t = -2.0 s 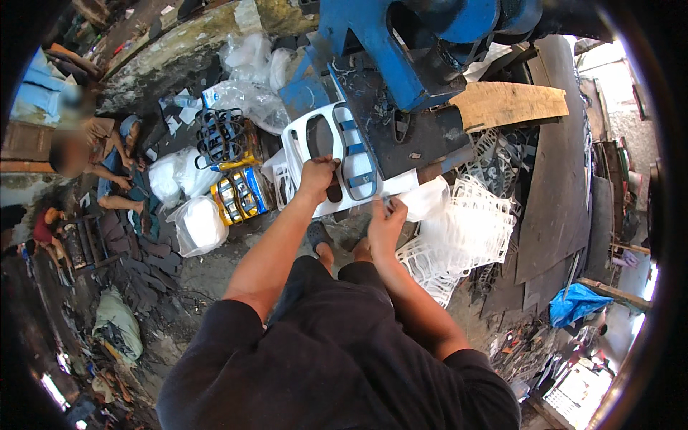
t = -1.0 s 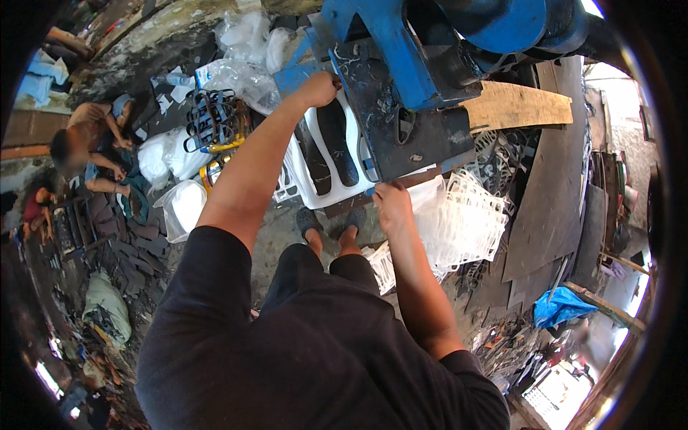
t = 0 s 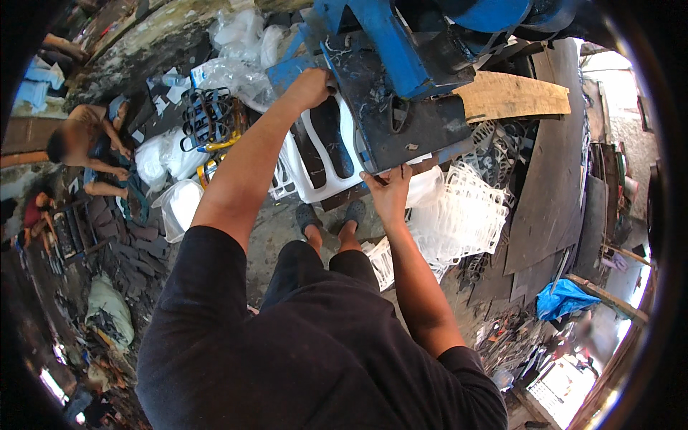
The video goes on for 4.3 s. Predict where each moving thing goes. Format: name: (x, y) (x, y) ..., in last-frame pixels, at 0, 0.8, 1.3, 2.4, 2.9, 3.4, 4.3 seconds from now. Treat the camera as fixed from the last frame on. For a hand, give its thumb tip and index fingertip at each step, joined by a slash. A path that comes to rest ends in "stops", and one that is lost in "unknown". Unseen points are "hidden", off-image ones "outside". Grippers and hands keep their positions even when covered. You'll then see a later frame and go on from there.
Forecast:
white sheet with sole-shaped cutouts: (343, 144) (344, 143) (344, 145) (330, 136) (354, 167) stops
left hand: (333, 92)/(331, 80) (328, 81)/(329, 78) (328, 77)/(329, 74) (327, 59)/(359, 74) unknown
right hand: (365, 176)/(389, 163) (364, 175)/(391, 160) (365, 175)/(390, 160) (403, 155)/(398, 150) (595, 79)/(604, 82) unknown

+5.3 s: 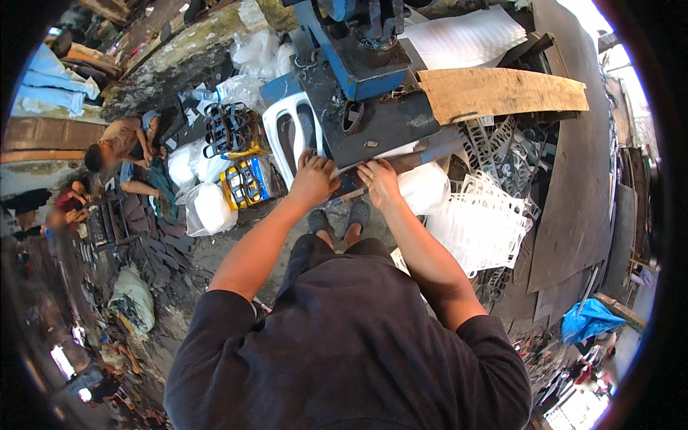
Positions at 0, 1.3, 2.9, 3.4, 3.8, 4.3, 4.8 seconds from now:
blue sole-shaped cutting die: hidden (255, 178) (378, 217) (385, 206) (433, 188) (448, 130) (369, 150)
white sheet with sole-shaped cutouts: (306, 134) (314, 166) (260, 168) stops
stack of white sheets: (398, 152) (398, 152) (398, 152) (398, 152) (398, 152) (377, 163) (302, 159)
white cut sole pieces: hidden (258, 166) (393, 209) (429, 186) hidden hidden hidden
left hand: (334, 185)/(330, 168) (242, 175)/(259, 167) (374, 232)/(375, 193) (390, 220)/(382, 190) (433, 217)/(413, 189) (372, 183)/(356, 161) (305, 204)/(301, 190)
right hand: (367, 160)/(367, 156) (373, 161)/(371, 162) (400, 208)/(403, 199) (444, 178)/(452, 175) (444, 189)/(429, 181) (437, 143)/(455, 132) (369, 199)/(384, 165)

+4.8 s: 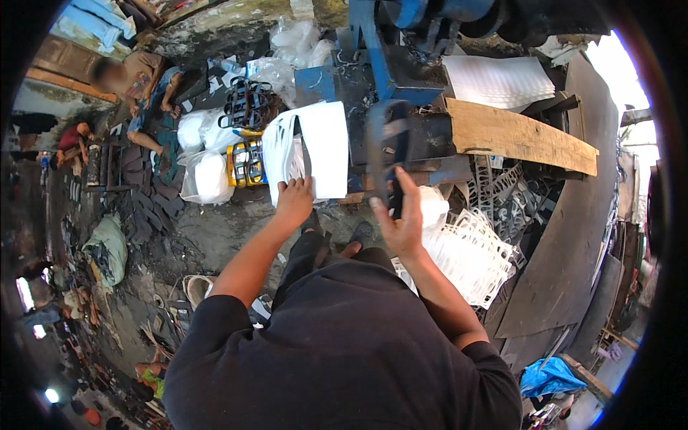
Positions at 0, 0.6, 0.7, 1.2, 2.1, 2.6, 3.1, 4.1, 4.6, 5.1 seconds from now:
blue sole-shaped cutting die: (389, 154) (321, 145) (323, 145) (326, 123) (364, 116) (424, 149) (422, 144) stops
stack of white sheets: (317, 150) (305, 151) (308, 153) (308, 146) (323, 146) (323, 145) (320, 145) (296, 160) (294, 162) (306, 158)
left hand: (307, 194)/(307, 180) (301, 175)/(294, 158) (304, 152)/(297, 144) (308, 144)/(299, 136) (324, 153)/(302, 135) (323, 152)/(300, 136) (325, 153)/(301, 135) (296, 152)/(296, 149) (290, 148)/(290, 147) (295, 148)/(301, 142)
right hand: (376, 201)/(398, 172) (322, 179)/(332, 156) (322, 177)/(333, 154) (320, 151)/(334, 131) (370, 157)/(379, 135) (387, 177)/(412, 168) (337, 162)/(347, 149) (312, 137)/(328, 116) (318, 125)/(335, 114) (324, 146)/(340, 143)

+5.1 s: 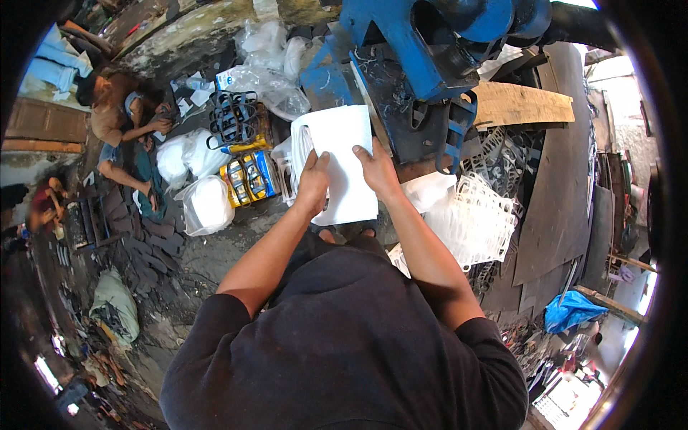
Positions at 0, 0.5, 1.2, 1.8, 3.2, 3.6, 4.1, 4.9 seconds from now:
blue sole-shaped cutting die: (456, 133) (456, 133) (456, 132) (376, 132) (347, 149) stops
left hand: (327, 155)/(327, 147) (330, 162)/(331, 151) (332, 148)/(327, 144) (331, 147)/(329, 146) (321, 138)/(314, 131) (337, 160)/(325, 152) (335, 160)/(324, 152) (330, 156)/(325, 149)
right hand: (357, 147)/(366, 142) (360, 148)/(361, 140) (457, 128)/(481, 125) (374, 171)/(391, 150) (379, 182)/(388, 172) (370, 153)/(375, 146) (369, 154)/(376, 148) (366, 152)/(372, 144)

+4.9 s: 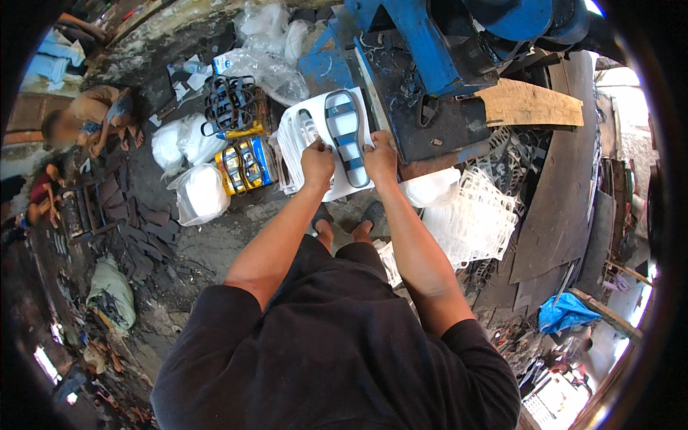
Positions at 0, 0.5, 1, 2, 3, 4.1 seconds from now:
left hand: (329, 147)/(324, 139) (313, 111)/(308, 103) (327, 96)/(330, 96) (341, 185)/(334, 164) (339, 181)/(336, 164) (331, 91)/(327, 88)
right hand: (368, 145)/(374, 136) (375, 165)/(386, 151) (370, 178)/(367, 177) (376, 173)/(379, 167) (377, 173)/(381, 166) (368, 177)/(372, 170)

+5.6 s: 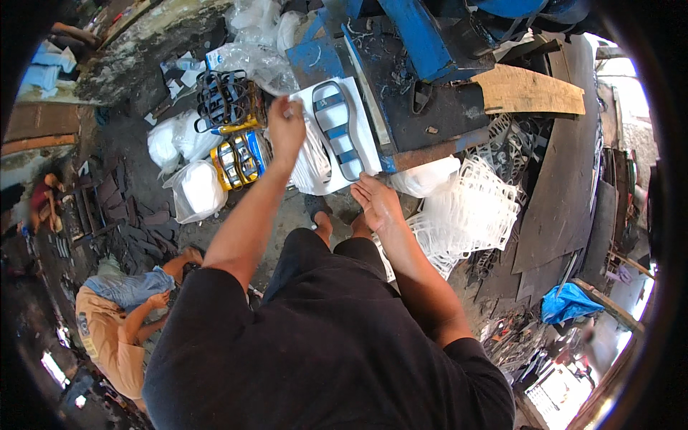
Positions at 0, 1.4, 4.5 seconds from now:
blue sole-shaped cutting die: (339, 130) (370, 113) hidden
stack of white sheets: (328, 137) (351, 118) (337, 129)
left hand: (304, 102)/(289, 96) (358, 88)/(347, 87) unknown
right hand: (363, 176)/(359, 175) (399, 152)/(393, 149) unknown

